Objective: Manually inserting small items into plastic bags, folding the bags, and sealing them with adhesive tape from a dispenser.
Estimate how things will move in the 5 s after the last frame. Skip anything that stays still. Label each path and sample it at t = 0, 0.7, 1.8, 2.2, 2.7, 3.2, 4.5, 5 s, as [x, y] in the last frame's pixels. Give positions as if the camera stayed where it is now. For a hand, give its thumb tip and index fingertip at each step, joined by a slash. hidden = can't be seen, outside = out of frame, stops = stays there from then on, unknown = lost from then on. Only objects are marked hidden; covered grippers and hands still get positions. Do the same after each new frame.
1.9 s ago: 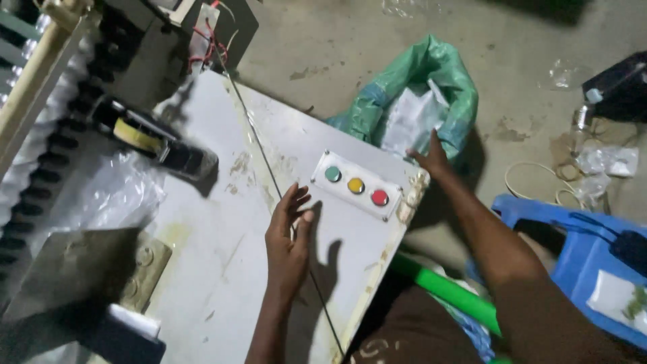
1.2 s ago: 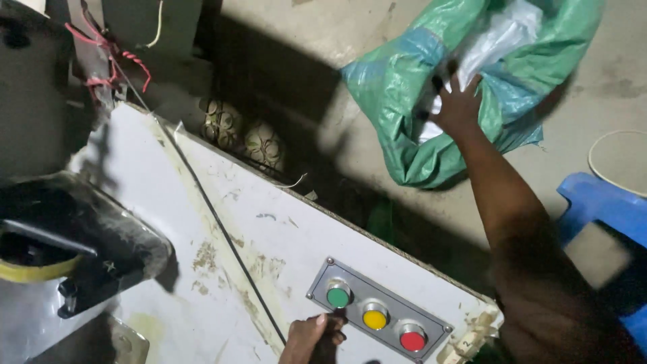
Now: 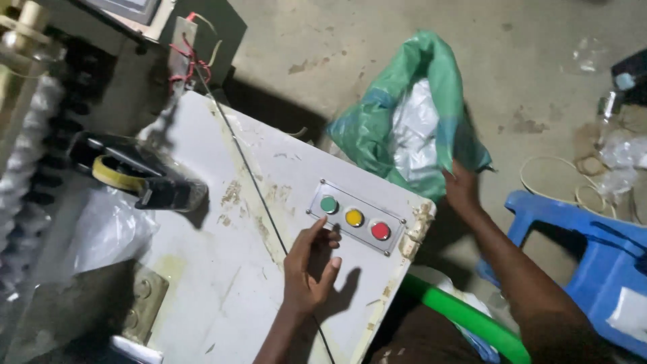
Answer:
green woven sack: [412, 116] [417, 116] [343, 202] stops
stack of thin plastic bags: [106, 231] [106, 231] [118, 226] [144, 249] outside outside hidden hidden
left hand: [337, 259]/[326, 218] [341, 265]/[331, 223] outside [73, 320]/[147, 264] outside outside outside outside
right hand: [443, 168]/[441, 159] [352, 121]/[361, 125] [111, 218]/[111, 214] [183, 240]/[174, 235] [257, 358]/outside outside unknown

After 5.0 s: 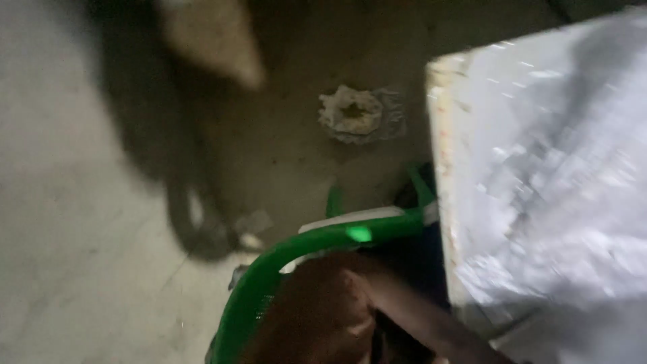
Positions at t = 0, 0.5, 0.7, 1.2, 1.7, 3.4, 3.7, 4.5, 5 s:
left hand: [597, 358]/[626, 357] outside outside outside outside outside outside outside outside

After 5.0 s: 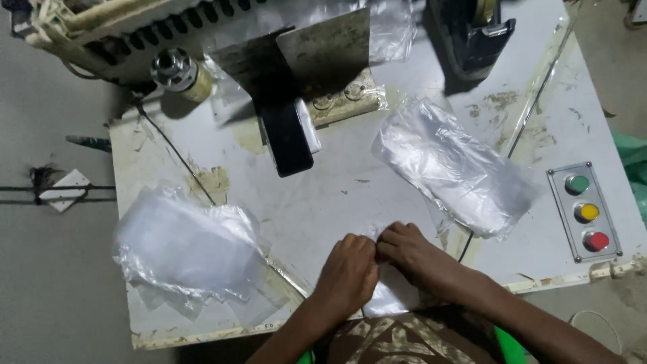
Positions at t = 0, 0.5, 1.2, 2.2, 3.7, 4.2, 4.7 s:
stack of thin plastic bags: [384, 283] [386, 283] [364, 223] [419, 268] [491, 197] stops
stack of thin plastic bags: [453, 167] [453, 167] [453, 167] [453, 167] [387, 319] [374, 288] [378, 267]
clear plastic packing pouch: [384, 281] [386, 283] [364, 223] [419, 268] [491, 197] stops
left hand: [371, 264]/[373, 263] [378, 264]/[378, 241] [356, 249]/[383, 232] [405, 242]/[403, 219] [359, 328]/[376, 328] [359, 281]/[342, 266] [320, 272]/[308, 243]
right hand: [387, 262]/[383, 264] [394, 275]/[382, 262] [488, 3]/[496, 26] [430, 235]/[462, 202] [413, 329]/[383, 305] [384, 289]/[379, 286] [372, 281]/[367, 248]

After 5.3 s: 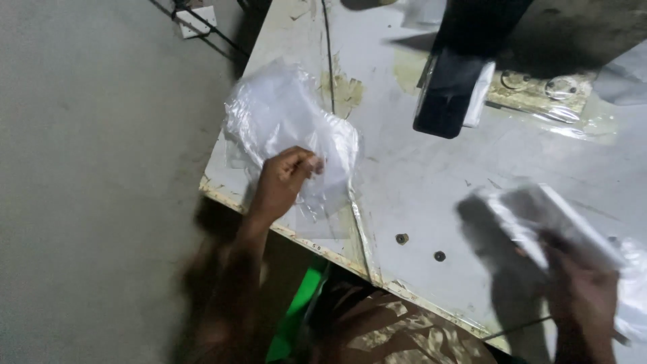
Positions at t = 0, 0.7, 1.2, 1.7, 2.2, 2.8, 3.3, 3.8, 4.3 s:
stack of thin plastic bags: [551, 224] [534, 249] [487, 228] [490, 245] [483, 234] [462, 287] [457, 300] [511, 201] [498, 223]
clear plastic packing pouch: [315, 187] [473, 189] [490, 229] [494, 247] [482, 234] [463, 281] [457, 300] [507, 199] [495, 222]
left hand: [316, 164]/[326, 166] [485, 258]/[505, 229] [531, 310]/[559, 317] [485, 249]/[491, 201] [472, 236]/[483, 198] [465, 265]/[468, 259] [463, 272]/[471, 257] [457, 211]/[511, 211] [477, 242]/[496, 236]
right hand: [540, 247]/[539, 232] [538, 263]/[538, 232] [503, 249]/[483, 266] [550, 243]/[551, 223] [474, 246]/[503, 209] [478, 280]/[472, 264] [475, 290]/[472, 274] outside outside

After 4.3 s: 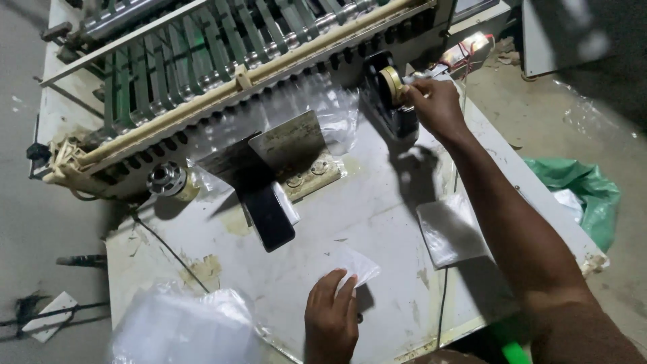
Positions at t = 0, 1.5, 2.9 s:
stack of thin plastic bags: [453, 231] [442, 251] hidden
stack of thin plastic bags: [346, 269] [442, 235] hidden
clear plastic packing pouch: [453, 231] [442, 251] hidden
clear plastic packing pouch: [346, 269] [442, 235] hidden
left hand: [350, 290]/[353, 277] [429, 243]/[414, 224] [355, 223]/[359, 211]
right hand: [408, 91]/[403, 96] [457, 254]/[461, 238] [475, 156]/[470, 147]

